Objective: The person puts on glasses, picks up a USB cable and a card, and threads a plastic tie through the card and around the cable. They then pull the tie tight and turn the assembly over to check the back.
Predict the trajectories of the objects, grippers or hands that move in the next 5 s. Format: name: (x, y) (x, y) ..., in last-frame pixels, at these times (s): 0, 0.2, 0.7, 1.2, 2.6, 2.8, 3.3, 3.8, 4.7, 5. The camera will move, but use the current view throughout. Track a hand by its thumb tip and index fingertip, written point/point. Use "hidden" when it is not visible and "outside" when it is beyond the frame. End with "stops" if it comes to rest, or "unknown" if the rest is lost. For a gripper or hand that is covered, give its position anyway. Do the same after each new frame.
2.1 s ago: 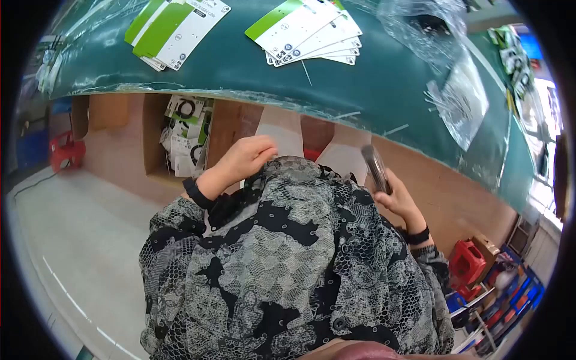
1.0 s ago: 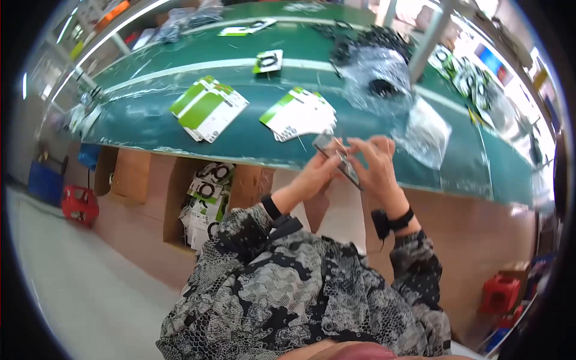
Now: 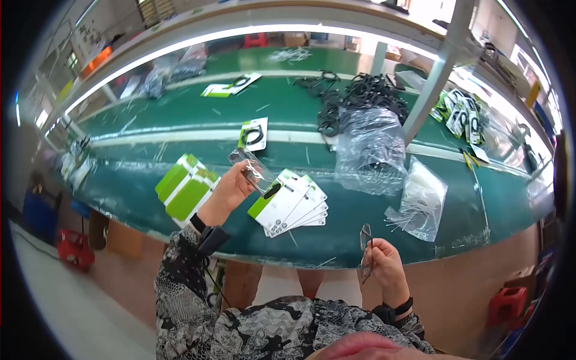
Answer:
clear plastic glasses case: (255, 173) (281, 106) outside (482, 41) hidden hidden hidden hidden hidden hidden
gold-framed glasses: (365, 252) (378, 259) (415, 260) (406, 267) (310, 324) (319, 301) (332, 283) (365, 285) (415, 279) (416, 342)
left hand: (246, 161)/(254, 160) (260, 89)/(270, 93) outside (419, 269)/(436, 253) (298, 319)/(297, 315) (298, 297)/(297, 294) (314, 278)/(317, 275) (343, 276)/(347, 276) (374, 260)/(380, 257) outside/(342, 352)
right hand: (376, 249)/(372, 244) (387, 255)/(382, 251) (423, 259)/(419, 255) (412, 271)/(412, 268) (321, 322)/(316, 317) (340, 302)/(334, 297) (357, 284)/(349, 282) (383, 284)/(385, 281) (461, 267)/(464, 264) (485, 321)/(488, 313)

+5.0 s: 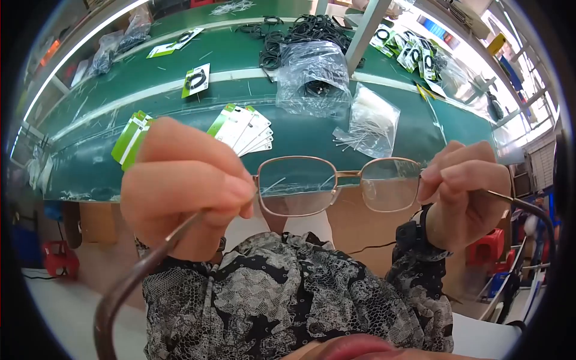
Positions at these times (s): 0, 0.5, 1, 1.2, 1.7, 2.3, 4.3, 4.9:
gold-framed glasses: (348, 176) (347, 254) (304, 278) (291, 241) (308, 210) (301, 210) (326, 182) (305, 164)
left hand: (233, 214)/(228, 176) (183, 327)/(184, 282) (165, 324)/(195, 304) (217, 272)/(225, 261) unknown
right hand: (459, 178)/(459, 167) (471, 249)/(469, 236) (448, 270)/(445, 262) (387, 238)/(383, 230) (342, 198)/(339, 194) (336, 204)/(332, 201) (353, 184)/(351, 179) (371, 149)/(372, 139)

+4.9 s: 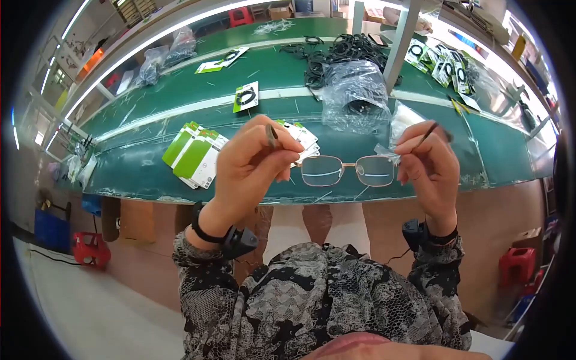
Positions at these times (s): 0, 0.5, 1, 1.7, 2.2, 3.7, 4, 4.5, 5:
gold-framed glasses: (349, 166) (348, 222) (333, 243) hidden hidden hidden hidden hidden hidden
left hand: (294, 158)/(297, 145) (248, 300)/(232, 275) (210, 339)/(219, 323) (135, 332)/(133, 317) (138, 333)/(140, 314) (273, 74)/(279, 75) (299, 85)/(295, 81) (352, 50)/(350, 40) (358, 57)/(358, 51)
right hand: (401, 156)/(401, 147) (435, 231)/(455, 213) (432, 282)/(440, 264) (489, 299)/(486, 286) (492, 263)/(485, 248) (414, 129)/(410, 111) (350, 163)/(347, 143) (374, 170)/(370, 162) (378, 173)/(372, 165)

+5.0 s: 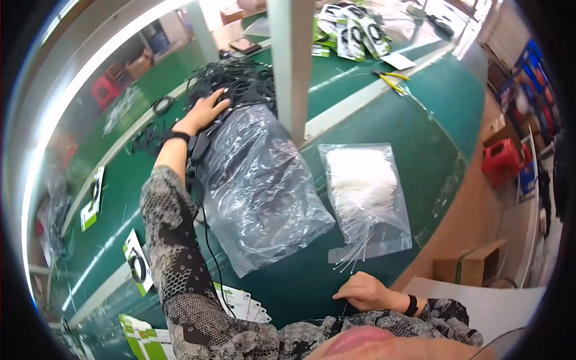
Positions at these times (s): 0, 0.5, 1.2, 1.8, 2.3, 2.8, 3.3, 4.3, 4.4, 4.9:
large bunch of black coiled cables: (214, 93) (211, 100) (175, 175) (178, 196) (178, 188) stops
small bunch of black coiled cables: (150, 137) (150, 137) (150, 137) (150, 137) (142, 141) (130, 160) (180, 189) hidden hidden hidden
coiled black USB cable: hidden hidden hidden hidden hidden hidden (196, 152) (266, 249) (270, 262) (287, 270)
left hand: (227, 104)/(222, 89) (221, 110)/(207, 103) (189, 196)/(187, 191) (160, 242)/(158, 237) (157, 138)/(140, 126) (137, 162)/(131, 164) (193, 167)/(181, 141) outside/(294, 351) outside/(319, 350) outside/(303, 356)
right hand: (349, 292)/(338, 296) (351, 296)/(343, 298) (347, 296)/(340, 301) (345, 297)/(338, 302) (349, 292)/(339, 296) (348, 294)/(340, 299) (349, 296)/(342, 301) outside outside (326, 353)/(307, 353)

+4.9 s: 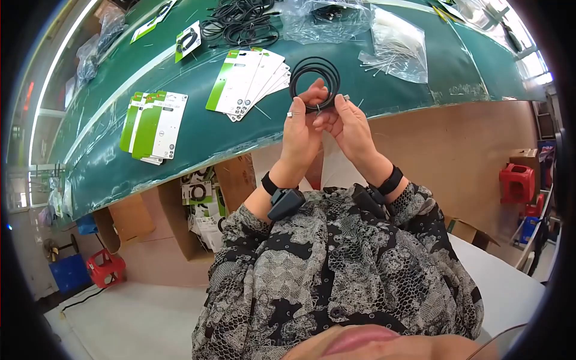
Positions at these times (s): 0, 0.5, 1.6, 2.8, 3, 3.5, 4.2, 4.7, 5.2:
coiled black USB cable: (315, 84) (319, 91) (324, 97) (333, 114) (331, 109) (330, 108) (344, 117) (340, 125) (340, 131)
left hand: (294, 97)/(318, 90) (293, 102)/(319, 106) (313, 110)/(324, 110) (312, 112)/(336, 114) (303, 106)/(325, 111) (302, 107)/(324, 109) (320, 112)/(336, 107) (338, 119)/(333, 104) (336, 121)/(335, 118)
right hand: (342, 96)/(322, 95) (361, 98)/(341, 89) (349, 99)/(351, 90) (358, 96)/(350, 84) (369, 102)/(363, 93) (366, 115)/(360, 112) (368, 111)/(355, 114) (363, 118)/(353, 122) (362, 120)/(351, 110)

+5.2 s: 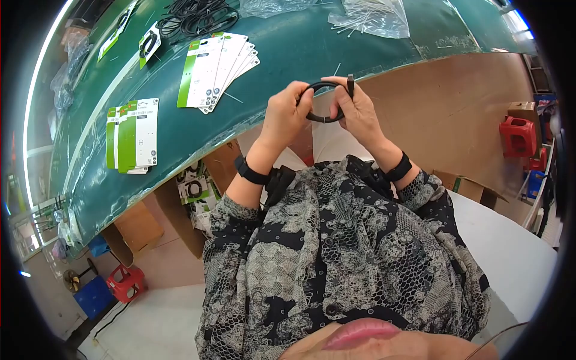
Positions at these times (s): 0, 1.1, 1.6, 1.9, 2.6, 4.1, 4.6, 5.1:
coiled black USB cable: (324, 101) (277, 85) (306, 62) (337, 64) (316, 32) (282, 60) (281, 73) (276, 80)
green and white packaging card: (199, 73) (199, 73) (199, 73) (201, 70) (240, 59) (273, 66) (281, 80) (278, 87)
left hand: (311, 92)/(309, 89) (261, 89)/(272, 99) (208, 109)/(205, 114) (200, 89)/(176, 87) (216, 56)/(221, 48) (277, 72)/(282, 73) (282, 90)/(286, 86) (273, 91)/(279, 89)
right hand: (338, 87)/(326, 78) (294, 81)/(288, 86) (325, 69)/(321, 71) (354, 74)/(350, 74) (336, 37)/(330, 35) (313, 72)/(301, 55) (311, 87)/(300, 80) (317, 89)/(312, 72)

